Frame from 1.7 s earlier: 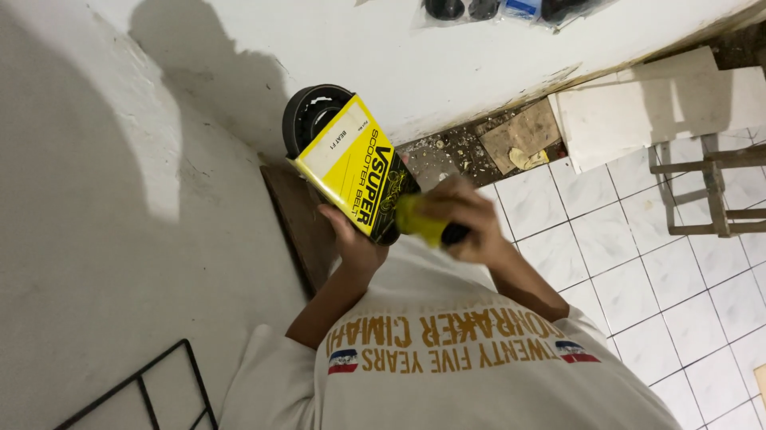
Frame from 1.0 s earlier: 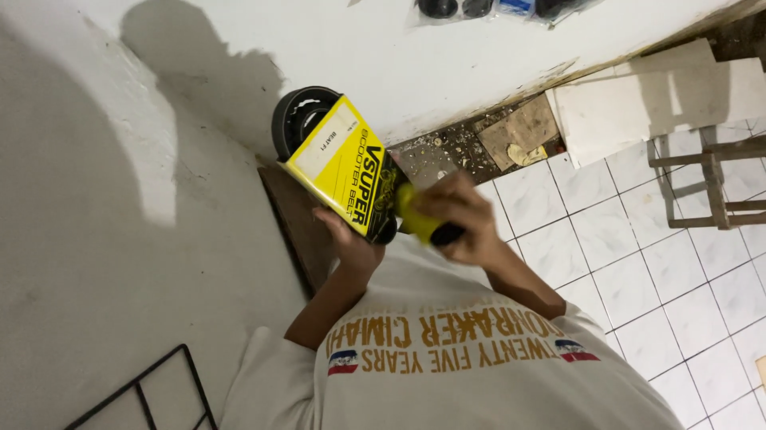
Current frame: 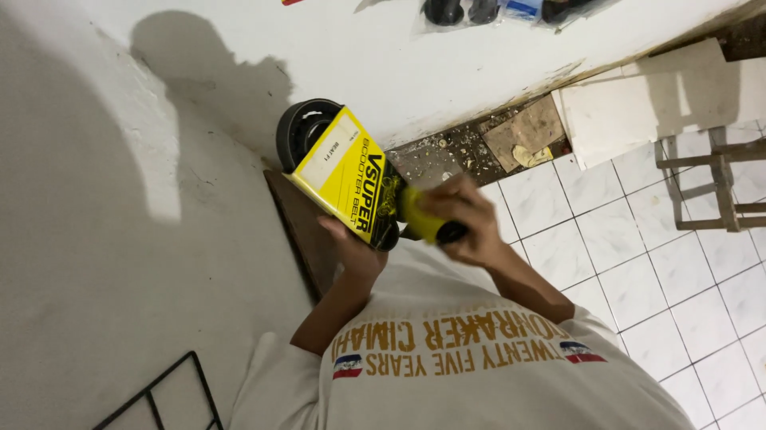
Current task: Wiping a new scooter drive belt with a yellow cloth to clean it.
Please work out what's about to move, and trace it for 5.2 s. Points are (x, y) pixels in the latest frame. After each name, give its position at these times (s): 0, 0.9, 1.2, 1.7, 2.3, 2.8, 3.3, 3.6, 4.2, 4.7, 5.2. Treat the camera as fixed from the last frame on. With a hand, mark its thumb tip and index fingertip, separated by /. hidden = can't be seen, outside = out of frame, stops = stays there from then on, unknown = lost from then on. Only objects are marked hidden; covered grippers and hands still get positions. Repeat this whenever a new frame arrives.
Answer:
black scooter belt in yellow sleeve: (345, 176) (363, 180) (361, 177) (366, 182) (372, 175) (374, 178) (379, 182) (384, 186) (401, 189) (404, 191) (407, 192)
yellow cloth with black edge: (430, 216) (444, 193) (412, 254) (412, 232) (391, 259) (419, 207) (424, 204) (434, 194) (459, 166) stops
left hand: (317, 217)/(359, 165) (329, 220)/(370, 180) (369, 226)/(370, 194) (335, 222)/(374, 188) (339, 216)/(383, 199) (354, 220)/(386, 194) (351, 225)/(391, 194) (360, 221)/(399, 200) (365, 225)/(402, 200) (373, 227)/(398, 196) (374, 224)/(402, 203)
right hand: (418, 235)/(418, 209) (442, 208)/(440, 183) (408, 245)/(411, 223) (406, 233)/(407, 212) (390, 256)/(389, 238) (413, 222)/(416, 191) (422, 218)/(424, 194) (421, 211)/(430, 186) (447, 187)/(462, 158) (440, 184)/(460, 159) (444, 204)/(455, 156)

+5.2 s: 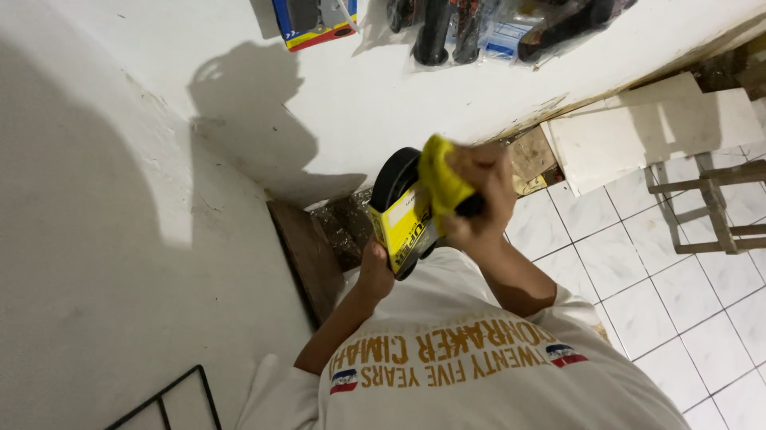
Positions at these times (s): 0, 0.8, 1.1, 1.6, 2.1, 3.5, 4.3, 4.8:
black scooter belt in yellow sleeve: (406, 215) (405, 215) (403, 213) (403, 213) (399, 216) (410, 226) (407, 215) (406, 235)
yellow cloth with black edge: (446, 182) (423, 201) (406, 236) (413, 230) (414, 217) (459, 174) (433, 218) (444, 240)
left hand: (375, 247)/(401, 226) (380, 243)/(403, 226) (382, 246)/(398, 222) (378, 245)/(398, 229) (379, 251)/(393, 229) (376, 256)/(403, 226) (390, 251)/(399, 210) (394, 235)/(387, 194)
right hand: (434, 220)/(442, 177) (401, 218)/(419, 198) (391, 241)/(408, 221) (399, 250)/(413, 217) (406, 238)/(418, 205) (453, 188)/(469, 156) (413, 246)/(430, 216) (427, 263)/(432, 233)

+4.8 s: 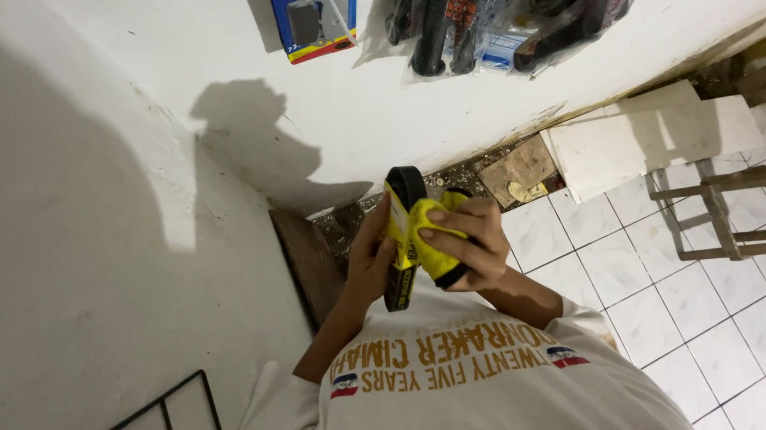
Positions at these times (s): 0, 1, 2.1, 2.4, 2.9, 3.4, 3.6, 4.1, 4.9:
black scooter belt in yellow sleeve: (403, 236) (410, 244) (398, 235) (404, 249) (413, 257) (378, 220) (393, 236) (397, 239) (371, 218)
yellow cloth with black edge: (439, 238) (455, 239) (425, 264) (442, 194) (430, 182) (392, 276) (418, 228) (425, 203) (401, 281)
left hand: (392, 236)/(384, 197) (406, 242)/(394, 204) (382, 220)/(392, 203) (393, 232)/(396, 209) (402, 241)/(412, 223) (358, 208)/(382, 203) (374, 213)/(391, 202) (381, 212)/(404, 212) (354, 202)/(383, 210)
right hand: (422, 261)/(427, 231) (435, 262)/(442, 234) (414, 283)/(411, 261) (433, 194)/(427, 175) (434, 184)/(420, 170) (410, 277)/(391, 243) (405, 260)/(399, 226) (427, 235)/(414, 202) (417, 290)/(391, 260)

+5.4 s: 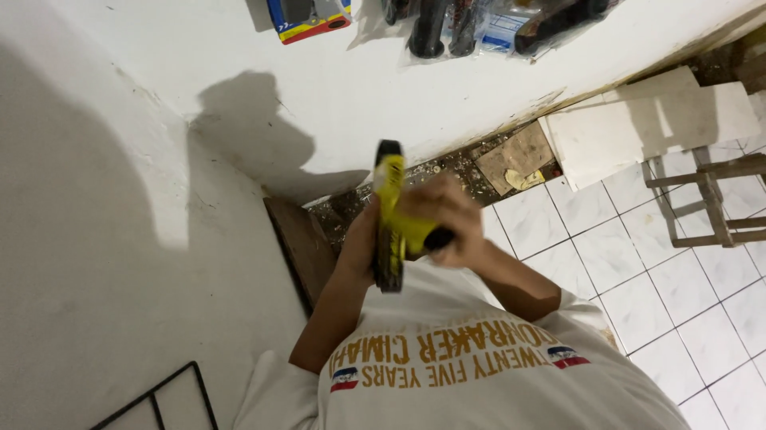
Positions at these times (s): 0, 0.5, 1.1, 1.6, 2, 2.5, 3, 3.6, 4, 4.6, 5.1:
black scooter belt in yellow sleeve: (389, 216) (358, 200) (363, 176) (349, 200) (363, 197) (370, 190) (358, 196) (366, 195) (361, 189) (368, 182) (382, 195)
yellow cloth with black edge: (418, 226) (394, 262) (430, 233) (458, 212) (481, 170) (427, 215) (467, 181) (431, 188) (424, 196) (398, 249) (434, 191)
left hand: (371, 198)/(396, 206) (348, 195)/(375, 201) (352, 194)/(370, 179) (373, 219)/(372, 200) (381, 214)/(377, 193) (362, 207)/(382, 189) (369, 215)/(371, 199) (335, 220)/(368, 192) (366, 220)/(386, 174) (345, 228)/(374, 180) (353, 231)/(381, 190)
right hand: (412, 236)/(414, 218) (379, 274)/(373, 281) (424, 239)/(423, 221) (455, 208)/(443, 189) (483, 169)/(473, 152) (400, 235)/(410, 227) (469, 181)/(456, 144) (433, 187)/(424, 159) (424, 209)/(423, 175) (395, 250)/(402, 230) (425, 213)/(432, 187)

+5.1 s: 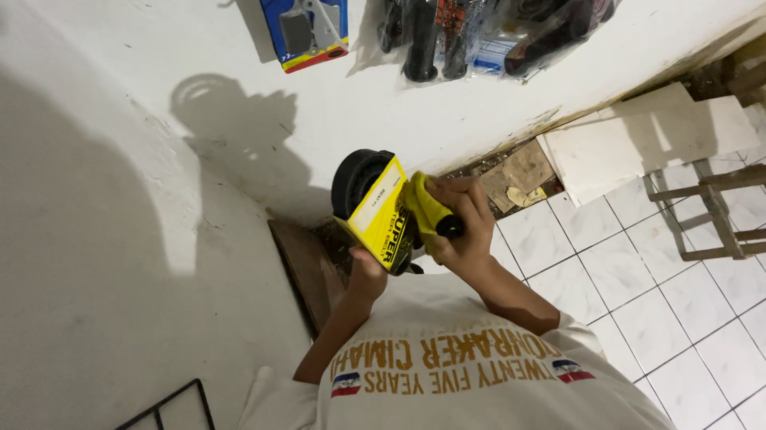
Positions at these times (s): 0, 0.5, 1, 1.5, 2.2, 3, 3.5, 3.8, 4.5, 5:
black scooter belt in yellow sleeve: (382, 214) (384, 209) (392, 214) (402, 218) (400, 225) (407, 225) (403, 225) (408, 227) stops
yellow cloth with black edge: (431, 209) (395, 252) (399, 262) (421, 216) (424, 211) (427, 211) (441, 202) (420, 221) (420, 245) (408, 246)
left hand: (354, 250)/(381, 208) (363, 241)/(395, 218) (354, 235)/(386, 225) (368, 237)/(401, 230) (368, 243)/(398, 237) (377, 243)/(401, 238) (370, 241)/(401, 231) (374, 244)/(402, 231) (372, 239)/(398, 221) (374, 235)/(396, 234)
right hand: (423, 231)/(429, 206) (391, 262)/(393, 235) (387, 271)/(381, 249) (400, 230)/(399, 210) (405, 235)/(407, 201) (397, 235)/(410, 198) (411, 224)/(428, 182) (401, 247)/(406, 208) (410, 272)/(405, 221) (398, 257)/(407, 225)

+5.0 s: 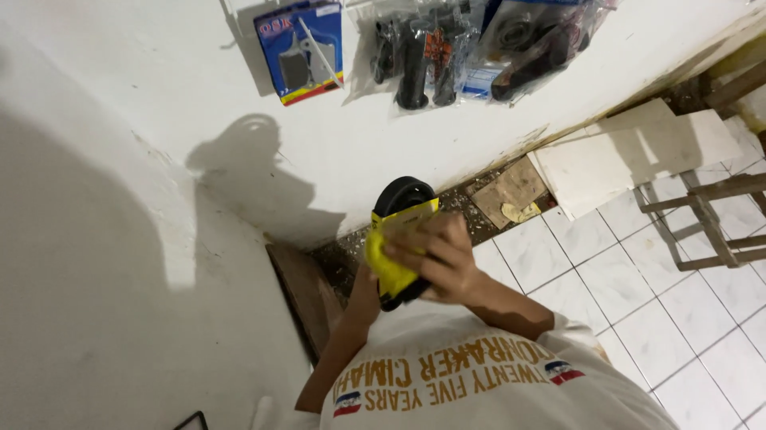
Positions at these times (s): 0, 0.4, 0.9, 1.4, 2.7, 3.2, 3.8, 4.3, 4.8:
black scooter belt in yellow sleeve: (403, 242) (403, 240) (404, 238) (403, 240) (401, 248) (401, 248) (389, 232) (396, 238) (384, 236)
yellow cloth with black edge: (397, 262) (403, 259) (407, 256) (406, 262) (436, 243) (416, 254) (405, 287) (402, 290) (398, 299)
left hand: (371, 258)/(392, 256) (367, 262)/(397, 253) (378, 260)/(395, 256) (369, 255)/(396, 251) (360, 258)/(386, 247) (360, 260)/(397, 252) (346, 246)/(388, 235) (361, 252)/(393, 242) (347, 249)/(384, 237)
right hand: (389, 272)/(395, 242) (396, 271)/(404, 245) (403, 270)/(406, 241) (397, 278)/(402, 246) (435, 276)/(426, 234) (426, 279)/(418, 243) (402, 299)/(389, 275) (400, 303)/(390, 278) (392, 313)/(385, 287)

